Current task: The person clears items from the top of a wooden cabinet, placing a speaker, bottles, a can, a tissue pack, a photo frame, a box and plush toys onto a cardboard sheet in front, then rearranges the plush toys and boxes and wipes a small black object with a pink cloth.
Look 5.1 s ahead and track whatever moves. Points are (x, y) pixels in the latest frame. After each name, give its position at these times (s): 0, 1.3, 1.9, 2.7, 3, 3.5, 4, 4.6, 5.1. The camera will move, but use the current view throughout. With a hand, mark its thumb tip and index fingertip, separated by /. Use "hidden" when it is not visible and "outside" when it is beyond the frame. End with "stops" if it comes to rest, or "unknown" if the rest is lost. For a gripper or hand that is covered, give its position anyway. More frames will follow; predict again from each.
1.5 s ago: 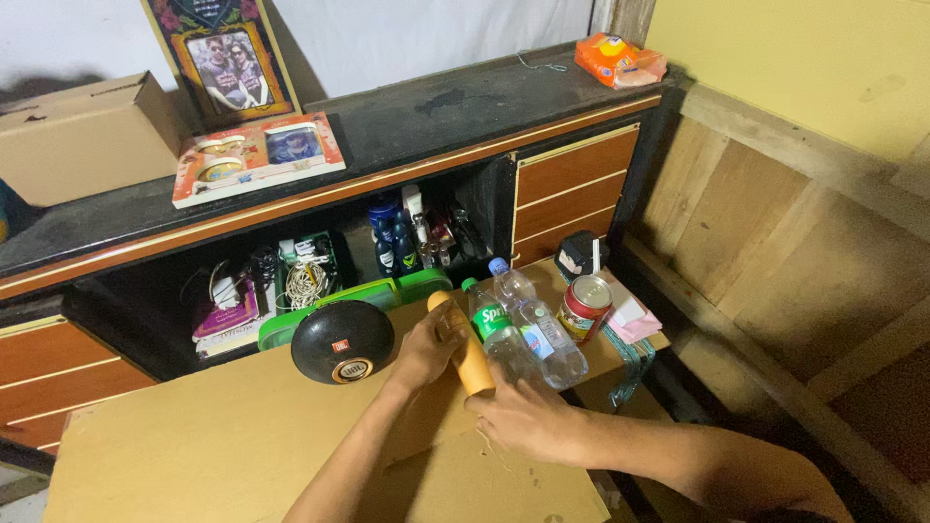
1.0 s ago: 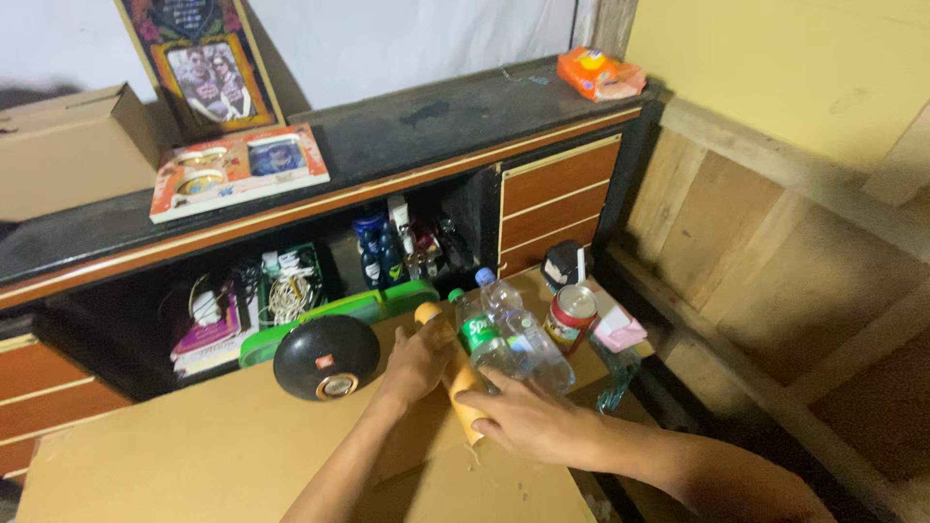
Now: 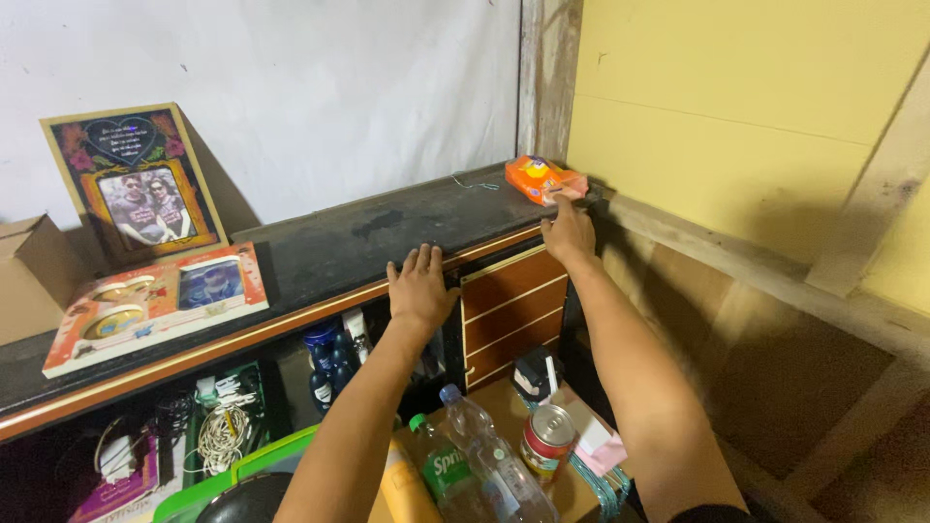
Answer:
orange tissue pack: (543, 180) (541, 236) (459, 367) (443, 498) outside outside (472, 465) (438, 475) (412, 489)
left hand: (459, 290)/(436, 241) (476, 304)/(464, 299) (396, 388)/(397, 383) (386, 519)/(378, 504) outside outside (439, 496)/(431, 455) (358, 497)/(363, 453) (83, 364)/(78, 349)
right hand: (536, 214)/(549, 183) (580, 202)/(587, 202) (527, 412)/(527, 399) outside outside outside/(468, 522) outside (428, 519)/(436, 475) (260, 321)/(277, 300)

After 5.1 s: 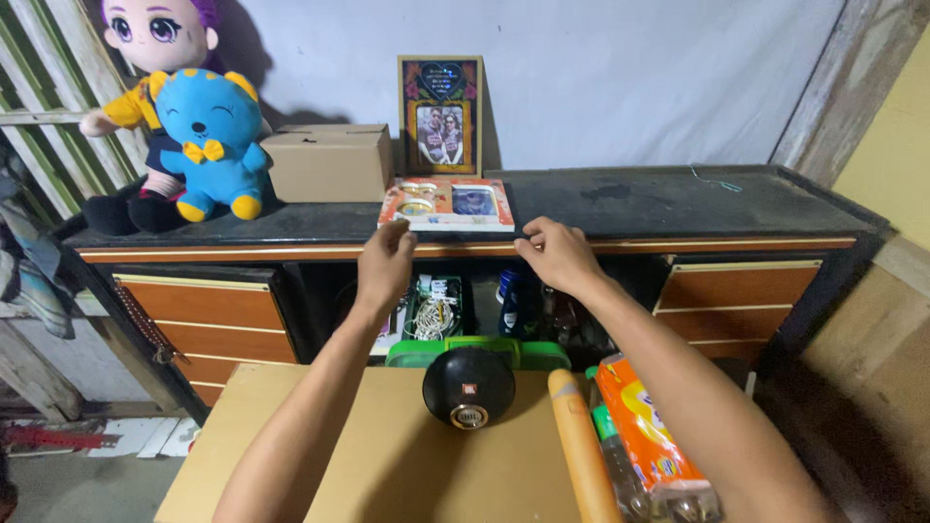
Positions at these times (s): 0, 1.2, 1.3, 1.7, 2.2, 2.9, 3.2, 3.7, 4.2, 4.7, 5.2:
red-and-white collage photo frame: (446, 205) (446, 198) (449, 194) (436, 201) (330, 369) (336, 439) (341, 442) (345, 440) (399, 408) stops
left hand: (411, 230)/(406, 220) (397, 204)/(390, 206) (400, 210)/(388, 203) (393, 262)/(353, 234) (314, 462)/(320, 449) (320, 508)/outside (323, 511)/outside (319, 502)/outside (339, 298)/(345, 300) (422, 181)/(422, 179) (426, 190)/(424, 192)
right hand: (517, 242)/(529, 231) (487, 209)/(502, 194) (491, 208)/(506, 194) (507, 204)/(534, 181) (394, 306)/(387, 290) (379, 368)/(372, 365) (379, 371)/(372, 367) (382, 373)/(376, 367) (378, 266)/(377, 260) (467, 166)/(463, 171) (464, 147)/(476, 139)

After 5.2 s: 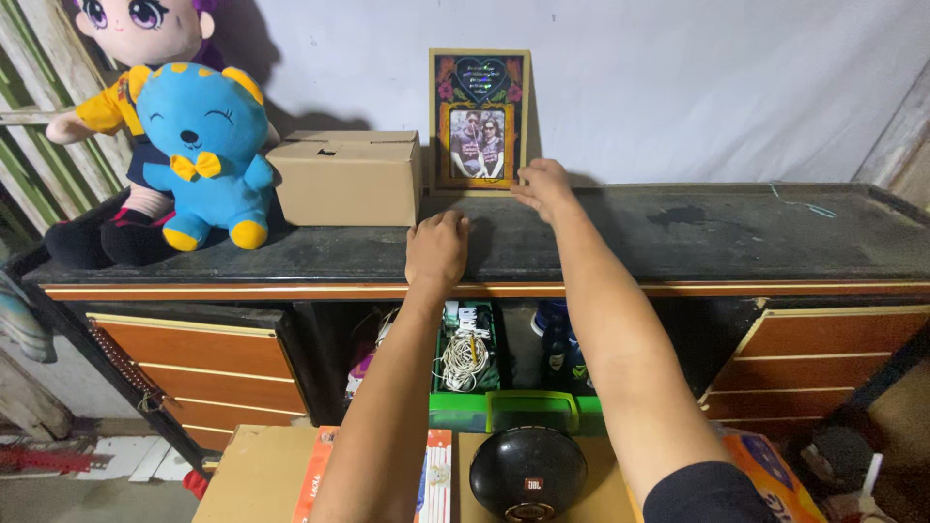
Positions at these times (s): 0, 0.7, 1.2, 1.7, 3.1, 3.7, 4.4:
dark floral frame with couple's photo: (480, 121) (490, 129) (521, 103) (484, 190) outside outside outside
left hand: (467, 217)/(462, 218) (467, 220)/(460, 224) (465, 212)/(465, 205) (326, 232)/(342, 215) outside outside outside
right hand: (512, 162)/(524, 151) (515, 162)/(519, 161) (559, 140)/(554, 146) (545, 238)/(543, 247) outside outside/(443, 519) outside/(455, 516)

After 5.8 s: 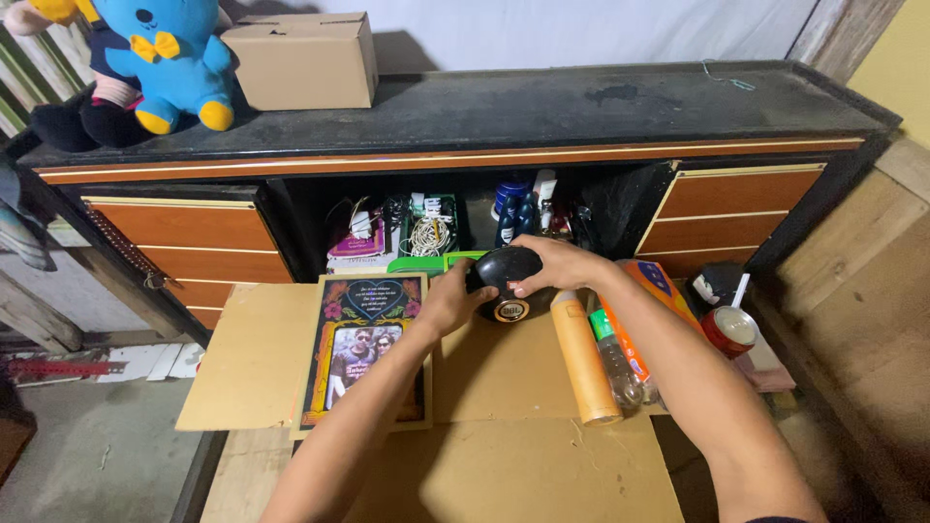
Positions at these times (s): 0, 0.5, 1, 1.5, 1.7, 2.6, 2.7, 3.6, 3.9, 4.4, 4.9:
dark floral frame with couple's photo: (363, 352) (372, 351) (385, 352) (415, 361) (418, 360) (415, 330) stops
small brown cardboard box: (302, 61) (302, 61) (302, 61) (302, 61) (302, 61) (302, 61) (302, 61) (299, 55) (337, 57) (353, 63) (287, 215)
left hand: (496, 292)/(471, 261) (374, 291)/(337, 270) (367, 340)/(339, 319) (389, 351)/(361, 325) (394, 345)/(369, 325) (307, 97)/(279, 67) (299, 102)/(265, 66) (301, 118)/(247, 49) (303, 116)/(232, 47) (240, 81)/(229, 67) (188, 248)/(184, 224)
right hand: (519, 297)/(509, 257) (485, 299)/(494, 261) (433, 384)/(437, 333) (462, 393)/(466, 345) (467, 391)/(471, 343) (373, 110)/(382, 67) (354, 92)/(366, 35) (330, 54)/(336, 14) (369, 55)/(378, 18) (405, 72)/(418, 32) (380, 197)/(367, 155)

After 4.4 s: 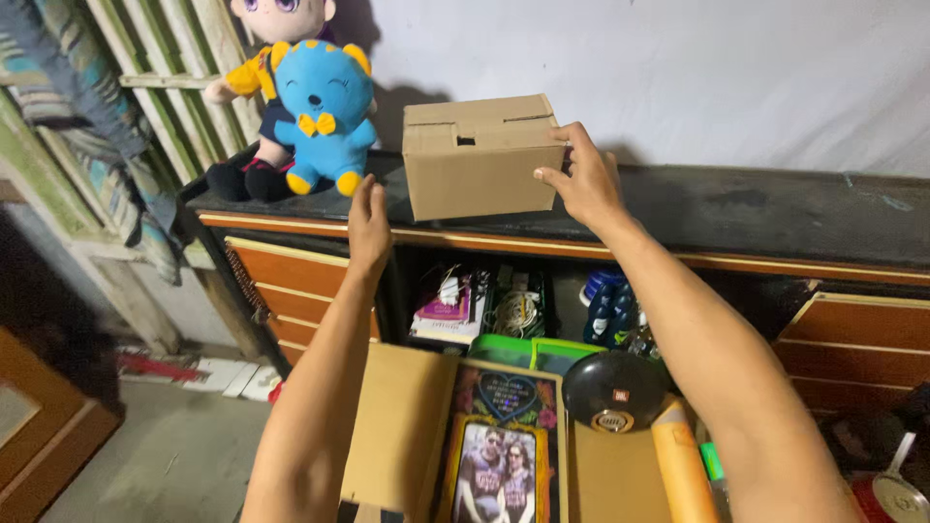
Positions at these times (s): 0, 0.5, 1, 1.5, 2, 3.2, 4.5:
small brown cardboard box: (482, 157) (396, 292) (462, 379) (474, 346) (483, 341) (486, 346) (492, 366)
left hand: (383, 169)/(374, 154) (309, 322)/(307, 293) (439, 450)/(397, 415) (396, 320)/(404, 299) (420, 304)/(434, 285) (392, 282)/(405, 268) (370, 235)/(316, 162)
right hand: (534, 171)/(553, 136) (492, 292)/(487, 250) (539, 348)/(515, 306) (540, 385)/(522, 326) (543, 391)/(542, 326) (521, 323)/(533, 291) (335, 193)/(320, 157)

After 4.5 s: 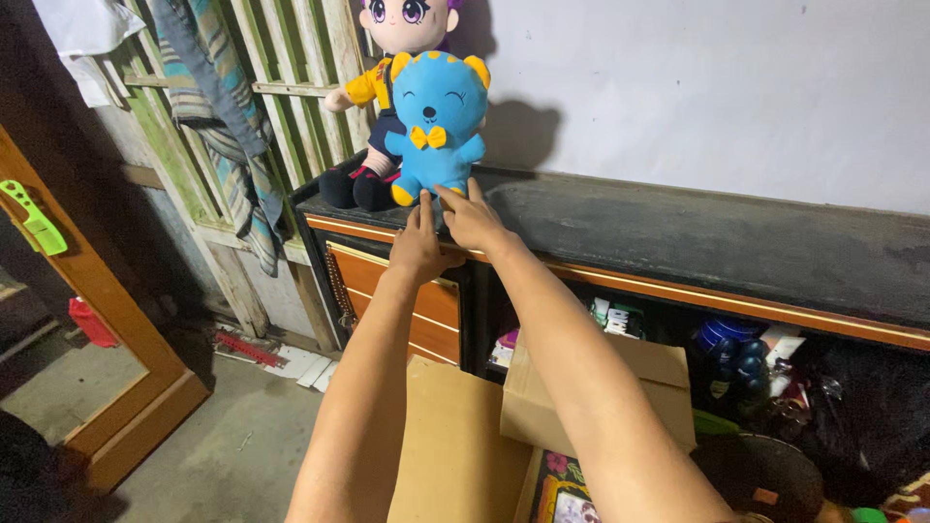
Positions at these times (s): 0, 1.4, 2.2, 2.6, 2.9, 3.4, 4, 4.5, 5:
blue plush bear with yellow bow tie: (436, 131) (477, 264) (594, 353) (596, 370) (593, 370) (599, 422) outside outside outside
left hand: (470, 260)/(424, 179) (384, 258)/(435, 258) (525, 357)/(541, 364) (485, 365)/(478, 376) (490, 366)/(482, 374) (473, 424)/(466, 407) outside/(475, 466) outside/(496, 481) (443, 367)/(438, 338)
right hand: (439, 211)/(428, 173) (530, 326)/(548, 301) (708, 319)/(700, 297) (713, 338)/(692, 294) (695, 337)/(705, 287) (717, 394)/(718, 344) outside/(680, 501) outside/(706, 498) (579, 400)/(578, 361)

